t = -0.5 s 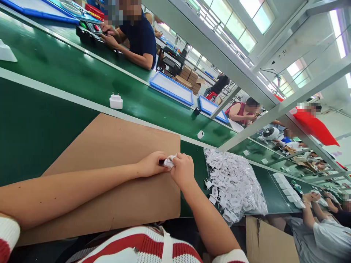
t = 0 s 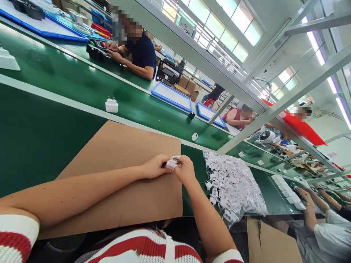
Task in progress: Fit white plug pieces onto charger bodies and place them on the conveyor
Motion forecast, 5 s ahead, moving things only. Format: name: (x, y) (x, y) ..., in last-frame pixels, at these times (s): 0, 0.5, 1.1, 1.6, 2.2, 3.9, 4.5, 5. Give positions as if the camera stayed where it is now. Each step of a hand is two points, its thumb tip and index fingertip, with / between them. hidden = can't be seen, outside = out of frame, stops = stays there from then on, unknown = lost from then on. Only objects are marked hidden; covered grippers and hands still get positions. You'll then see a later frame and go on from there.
white charger body: (170, 164) (181, 173) (180, 171) (188, 160) (192, 163) hidden (188, 169) (181, 166)
white two-pin plug piece: (173, 162) (193, 165) (190, 163) (192, 157) (192, 157) hidden (188, 167) (182, 165)
left hand: (173, 171)/(170, 169) (179, 185)/(177, 185) (179, 184)/(186, 173) (178, 163)/(180, 160) (177, 163)/(177, 160) unknown
right hand: (176, 167)/(172, 163) (188, 184)/(185, 180) (182, 180)/(180, 179) (173, 177)/(178, 159) (177, 176)/(172, 160) unknown

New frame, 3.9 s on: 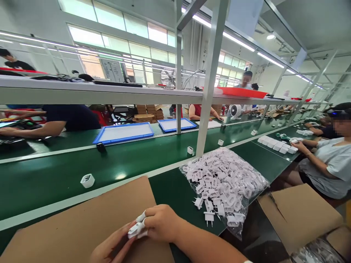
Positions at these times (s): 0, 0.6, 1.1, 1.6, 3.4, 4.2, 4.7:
white charger body: hidden (126, 231) (111, 239) (108, 240) (3, 202) stops
white charger body: (87, 180) (87, 180) (87, 180) (87, 180) outside (129, 164) (123, 196)
white charger body: (190, 150) (190, 150) (190, 150) (190, 150) (190, 150) (132, 167) (114, 214)
white two-pin plug piece: hidden (126, 227) (110, 236) (106, 238) outside stops
white two-pin plug piece: hidden hidden hidden hidden (189, 196) (164, 195) (160, 208)

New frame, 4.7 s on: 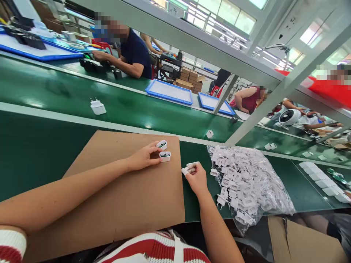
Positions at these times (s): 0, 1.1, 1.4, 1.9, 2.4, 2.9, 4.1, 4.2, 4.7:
white charger body: (162, 145) (157, 145) (157, 145) (157, 145) (157, 145) (158, 146) (162, 163) (161, 162) (158, 162)
white charger body: (165, 156) (138, 164) (139, 163) (140, 168) (138, 123) (47, 107) stops
white two-pin plug piece: (188, 170) (137, 162) (139, 161) (147, 166) (143, 120) (56, 103) stops
white two-pin plug piece: hidden hidden hidden hidden (210, 173) (197, 173) (156, 160) stops
left hand: (163, 159)/(163, 155) (167, 172)/(163, 173) (166, 173)/(163, 173) (168, 174)/(164, 174) (151, 125)/(147, 126) (158, 141)/(154, 137) (164, 167)/(165, 165) (164, 167)/(164, 166) (164, 167)/(161, 168)
right hand: (184, 171)/(188, 169) (174, 169)/(165, 166) (172, 169)/(165, 167) (171, 170)/(166, 168) (218, 182)/(213, 176) (202, 175)/(202, 165) (177, 166)/(167, 157) (173, 167)/(163, 158) (173, 163)/(165, 163)

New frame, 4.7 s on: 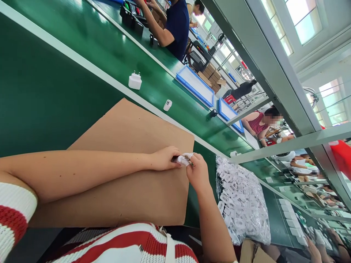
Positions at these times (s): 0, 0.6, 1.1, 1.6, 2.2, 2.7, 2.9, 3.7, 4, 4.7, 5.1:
white charger body: (180, 159) (187, 159) (178, 109) (133, 74) stops
white charger body: (168, 105) (168, 105) (168, 105) (178, 103) (193, 171) (190, 168) (189, 167) (185, 165) (188, 168) (192, 119) (187, 116)
white charger body: (237, 154) (237, 154) (237, 154) (237, 154) (237, 154) (237, 154) (237, 154) (237, 154) (237, 154) (237, 154) (195, 123)
white two-pin plug piece: (185, 159) (190, 158) (182, 106) (168, 94) stops
white two-pin plug piece: hidden hidden (224, 206) (223, 198) (218, 187) (201, 180) (202, 175) (189, 163) (192, 167) (197, 116) (190, 113)
left hand: (183, 166)/(177, 164) (186, 161)/(184, 157) (182, 111)/(174, 106) (176, 106)/(160, 109) (186, 178)/(183, 164) (185, 173)/(184, 168) (185, 172)/(183, 168) (185, 172)/(177, 169) (186, 173)/(178, 170) (189, 118)/(181, 108) (193, 122)/(185, 119)
right hand: (191, 165)/(183, 161) (191, 169)/(194, 156) (221, 208)/(216, 201) (210, 195)/(213, 183) (205, 183)/(206, 175) (199, 183)/(195, 176) (196, 176)/(196, 170) (192, 172)/(184, 168) (189, 169)/(184, 163) (214, 202)/(217, 192) (210, 196)/(216, 190)

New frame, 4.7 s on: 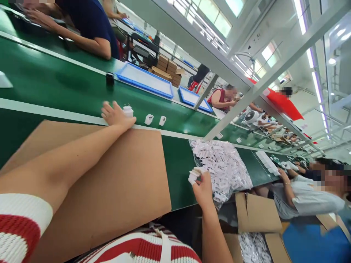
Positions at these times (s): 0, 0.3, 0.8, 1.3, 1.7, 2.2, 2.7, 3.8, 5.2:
white charger body: (128, 113) (112, 111) stops
white charger body: (149, 119) (144, 116) (152, 160) (147, 163) (145, 162) (142, 163) (140, 162) (144, 134) (163, 171)
white two-pin plug piece: (127, 108) (112, 106) (112, 106) (112, 106) (112, 106) (112, 106) (112, 106) (112, 106) hidden
white two-pin plug piece: (194, 175) (185, 177) (168, 168) (149, 160) (144, 154) (135, 156) (136, 158) (146, 131) (171, 168)
left hand: (141, 115)/(128, 108) (150, 117)/(140, 118) (157, 163)/(153, 160) (154, 170)/(152, 167) (154, 170)/(151, 167) (154, 170)/(152, 167) (154, 169)/(149, 168) (152, 143)/(150, 139) (166, 174)/(172, 167)
right hand: (192, 179)/(193, 170) (183, 176)/(189, 169) (173, 173)/(174, 166) (159, 162)/(166, 154) (160, 160)/(166, 154) (160, 161)/(153, 157) (162, 165)/(156, 166) (193, 169)/(194, 164) (166, 171)/(172, 165)

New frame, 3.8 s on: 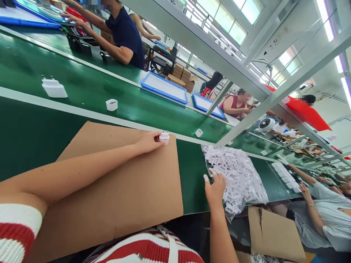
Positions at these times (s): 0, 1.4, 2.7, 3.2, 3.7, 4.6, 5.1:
white charger body: (164, 138) (181, 174) (96, 93) stops
white charger body: (112, 104) (112, 104) hidden (156, 119) (166, 143) (159, 148) (159, 148)
white charger body: (199, 133) (199, 133) (199, 133) (167, 120) (179, 154) (163, 167) (162, 167)
white two-pin plug piece: (165, 135) (190, 172) (94, 87) stops
white two-pin plug piece: hidden hidden (217, 177) (191, 162) (194, 176) (170, 167) (168, 167)
left hand: (169, 147)/(166, 142) (181, 177)/(186, 171) unknown
right hand: (205, 175)/(206, 170) (181, 174)/(186, 169) (214, 180)/(215, 184) (192, 163)/(195, 162) (193, 174)/(194, 171) (175, 172)/(165, 168) (174, 172)/(164, 170)

